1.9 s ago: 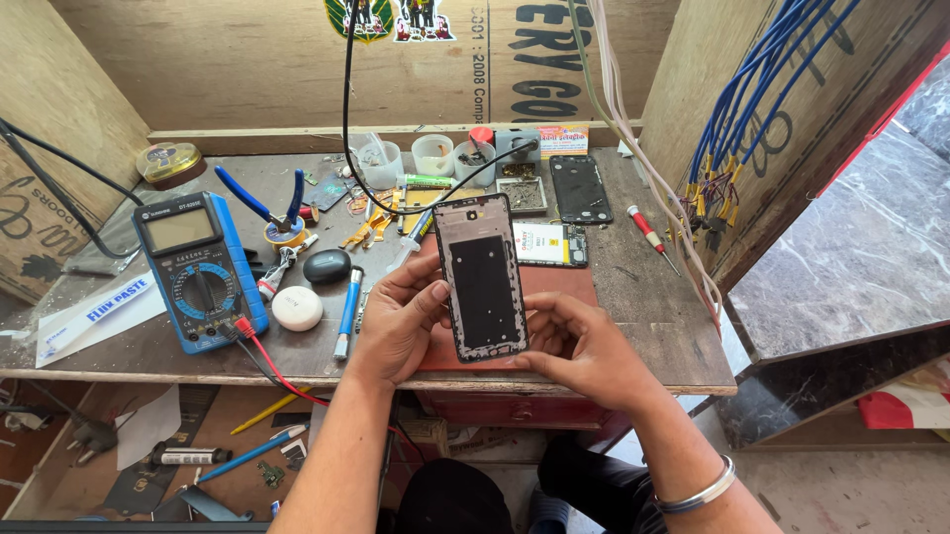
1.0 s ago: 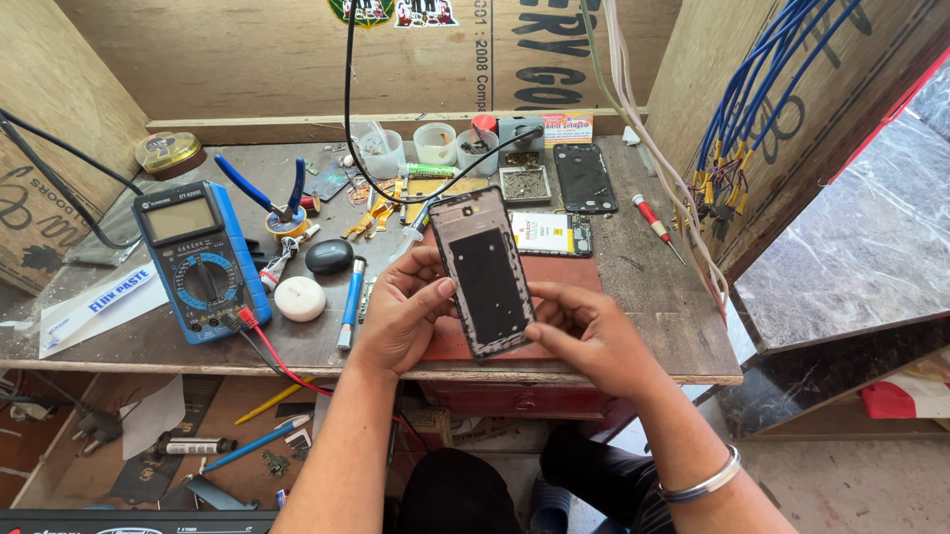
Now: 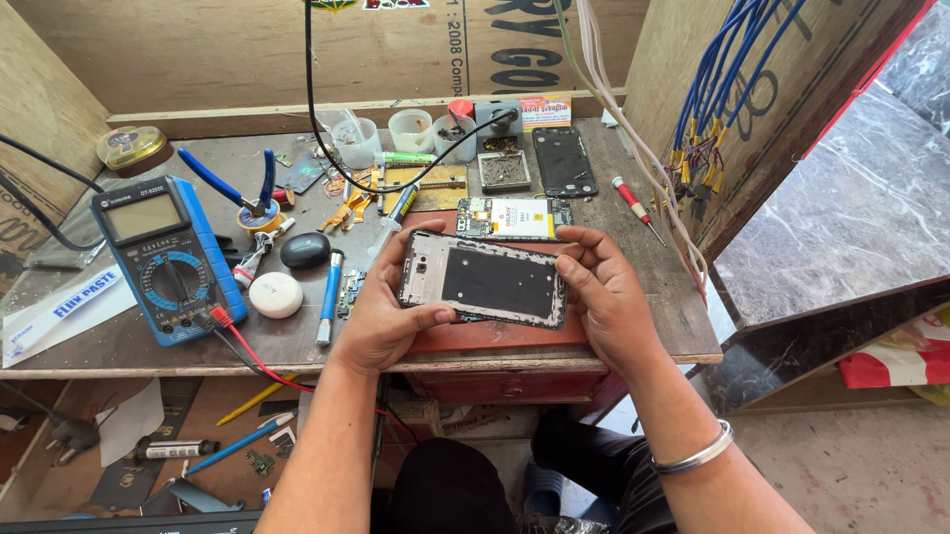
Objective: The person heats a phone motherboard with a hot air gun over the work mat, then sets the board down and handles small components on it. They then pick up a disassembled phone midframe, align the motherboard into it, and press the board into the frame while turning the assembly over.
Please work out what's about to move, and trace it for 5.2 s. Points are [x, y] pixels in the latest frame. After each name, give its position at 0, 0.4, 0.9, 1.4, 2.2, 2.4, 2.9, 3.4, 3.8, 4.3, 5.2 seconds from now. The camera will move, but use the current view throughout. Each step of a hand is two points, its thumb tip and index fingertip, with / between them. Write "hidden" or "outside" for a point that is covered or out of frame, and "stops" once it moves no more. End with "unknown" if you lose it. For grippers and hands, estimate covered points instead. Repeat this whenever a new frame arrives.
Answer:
silver and black phone midframe: [484, 280] [473, 257] [468, 273] [484, 259] [493, 274] [502, 277] [500, 281] [504, 284] stops
left hand: [455, 316]/[439, 221] [450, 310]/[420, 220] [427, 288]/[418, 247] [444, 259]/[450, 256] [453, 276]/[447, 259] [466, 289]/[451, 270] [466, 294]/[478, 271] [466, 292]/[478, 260] [463, 289]/[475, 255] [465, 289]/[473, 252] [462, 286]/[458, 238]
right hand: [564, 260]/[559, 235] [560, 269]/[546, 237] [555, 273]/[556, 290] [553, 273]/[559, 270] [541, 291]/[541, 268] [541, 291]/[542, 277] [536, 297]/[536, 267] [532, 293]/[526, 273] [535, 288]/[526, 267] [532, 287]/[525, 269] [537, 276]/[559, 221]

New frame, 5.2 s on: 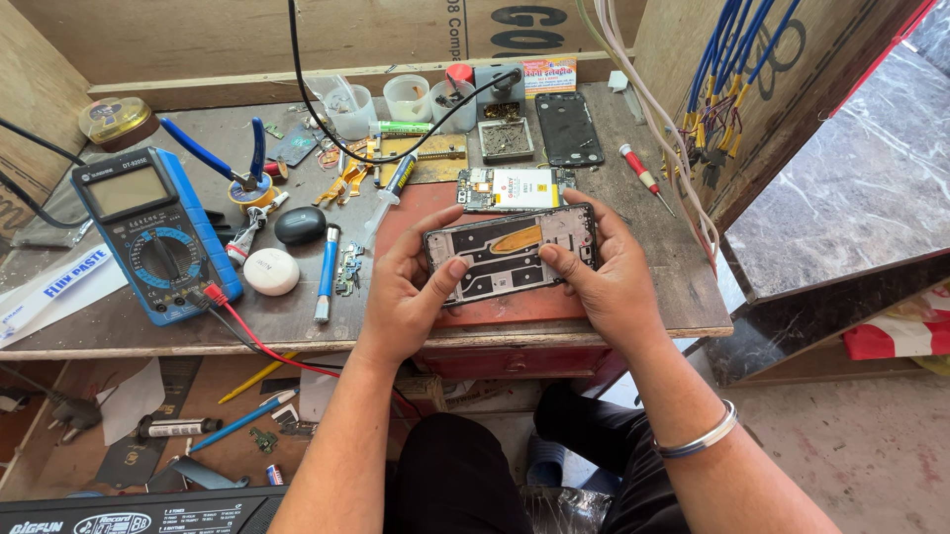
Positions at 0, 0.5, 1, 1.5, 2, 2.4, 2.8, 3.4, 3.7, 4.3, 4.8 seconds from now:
silver and black phone midframe: [511, 254] [498, 242] stops
left hand: [464, 262]/[459, 212] [436, 242]/[436, 214] [406, 230]/[434, 215] [390, 228]/[430, 207] [389, 233]/[430, 197] [406, 258]/[424, 189] [409, 261]/[423, 190] [411, 259]/[421, 188] [412, 259]/[423, 188] [413, 255]/[423, 192] [412, 251]/[416, 189]
right hand: [541, 250]/[563, 193] [540, 260]/[553, 202] [542, 261]/[547, 208] [548, 255]/[548, 207] [551, 252]/[551, 208] [552, 251]/[551, 211] [552, 250]/[551, 208] [553, 250]/[552, 208] [554, 251]/[551, 210] [593, 227]/[557, 207] [591, 228]/[558, 206]

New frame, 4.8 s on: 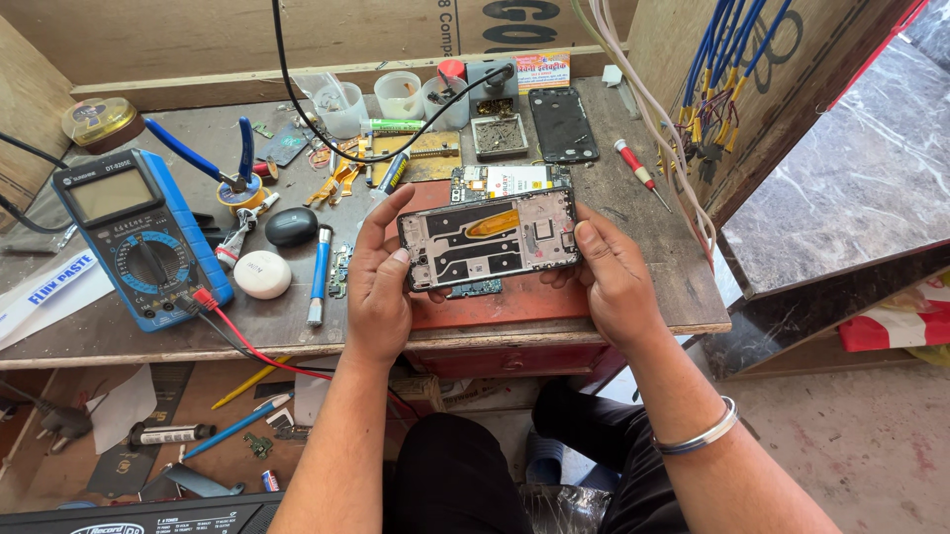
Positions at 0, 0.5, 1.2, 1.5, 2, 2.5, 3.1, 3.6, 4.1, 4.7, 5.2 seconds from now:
silver and black phone midframe: [490, 239] [489, 240] [488, 245] [489, 248] [491, 254] [492, 261] [489, 259] [510, 265] stops
left hand: [407, 252]/[410, 189] [405, 251]/[411, 191] [432, 257]/[412, 192] [433, 258]/[414, 194] [434, 258]/[417, 195] [435, 260]/[424, 204] [427, 251]/[409, 192] [461, 271]/[437, 198] [478, 309]/[457, 214] [478, 307]/[459, 215] [476, 300]/[454, 215]
right hand: [587, 226]/[554, 203] [585, 227]/[551, 210] [581, 235]/[562, 194] [577, 228]/[557, 201] [585, 226]/[565, 225] [580, 230]/[572, 239] [572, 231]/[569, 234] [538, 259]/[555, 209] [536, 259]/[554, 246] stops

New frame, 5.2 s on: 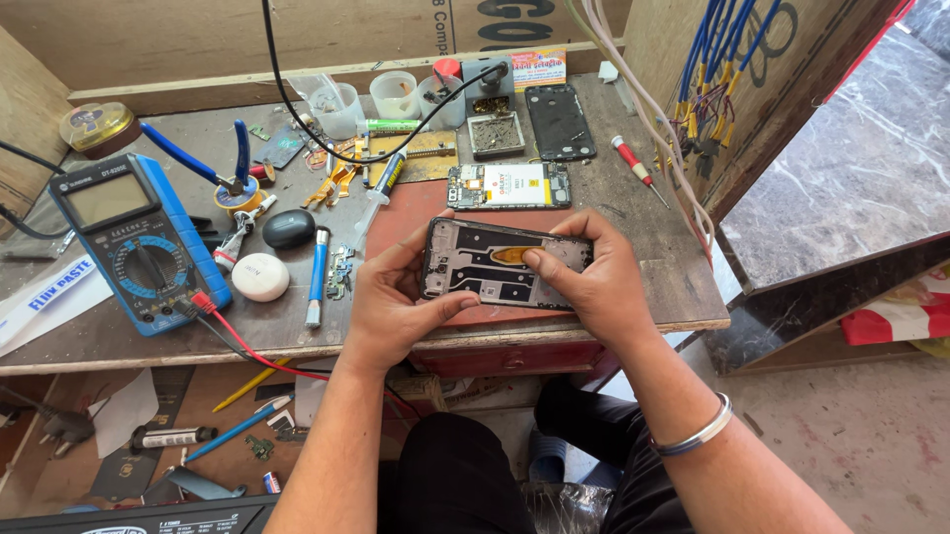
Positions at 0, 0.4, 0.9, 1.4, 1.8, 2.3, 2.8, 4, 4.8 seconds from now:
left hand: [474, 300]/[450, 214] [470, 304]/[446, 219] [467, 305]/[447, 218] [470, 302]/[449, 220] [464, 297]/[447, 219] [470, 305]/[431, 194] [469, 305]/[435, 198] [473, 296]/[437, 203] [468, 277]/[428, 191]
right hand: [531, 256]/[553, 245] [520, 260]/[549, 250] [513, 257]/[547, 257] [522, 260]/[551, 254] [523, 258]/[550, 252] [531, 253]/[552, 247] [539, 245]/[549, 225] [516, 269]/[547, 219] [537, 256]/[560, 210]

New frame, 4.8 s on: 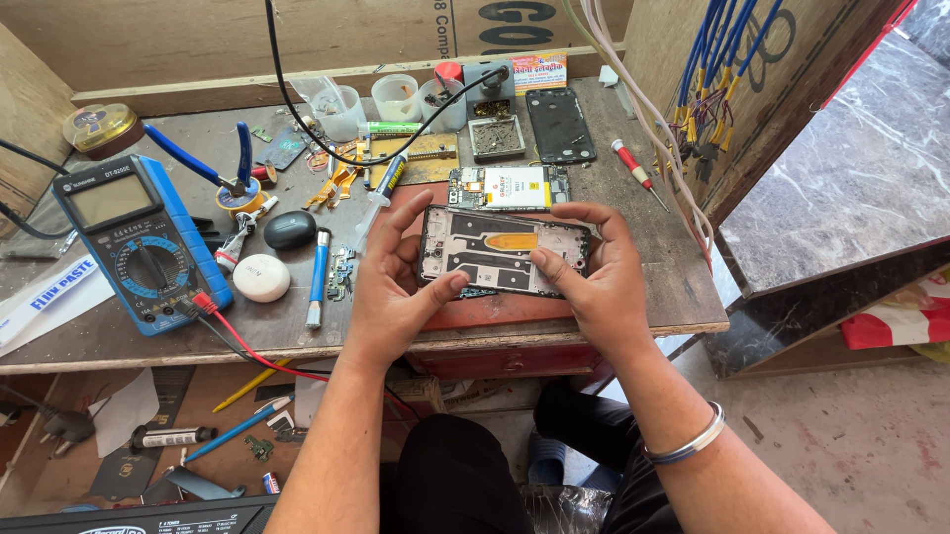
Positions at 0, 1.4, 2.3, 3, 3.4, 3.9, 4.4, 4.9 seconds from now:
silver and black phone midframe: [502, 252] [490, 253] [482, 246] [490, 251] [488, 250] [505, 275] stops
left hand: [468, 279]/[429, 193] [456, 265]/[442, 237] [447, 256]/[431, 225] [451, 262]/[436, 232] [449, 262]/[429, 239] [462, 281]/[451, 273] [461, 284]/[474, 246] [456, 284]/[474, 267]
right hand: [536, 258]/[560, 212] [539, 254]/[557, 199] [555, 245]/[563, 194] [543, 252]/[547, 228] [534, 259]/[543, 237] [521, 282]/[527, 250] [524, 289]/[514, 255] [528, 284]/[516, 254]

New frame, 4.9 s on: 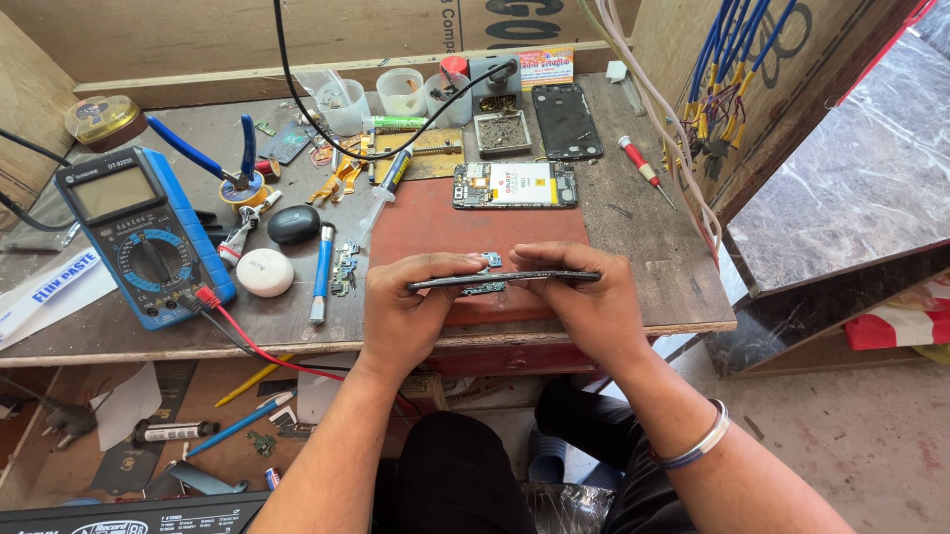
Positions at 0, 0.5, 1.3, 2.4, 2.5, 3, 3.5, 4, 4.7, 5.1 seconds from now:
silver and black phone midframe: [505, 276] [504, 276] [507, 269] [493, 251] [494, 253] [507, 241] [504, 240] [493, 229] [513, 259] [508, 281]
left hand: [461, 280]/[479, 263] [462, 278]/[478, 263] [476, 273]/[472, 249] [467, 258]/[437, 228] [464, 260]/[432, 226] [451, 267]/[426, 201] [400, 257]/[432, 227] [441, 255]/[409, 240] [467, 276]/[442, 263] [489, 292]/[456, 272]
right hand: [533, 281]/[521, 251] [532, 278]/[520, 252] [524, 278]/[532, 231] [545, 258]/[547, 235] [543, 263]/[545, 243] [554, 261]/[558, 246] [550, 265]/[554, 250] [575, 256]/[587, 184] [536, 272]/[561, 253] [526, 293]/[546, 271]

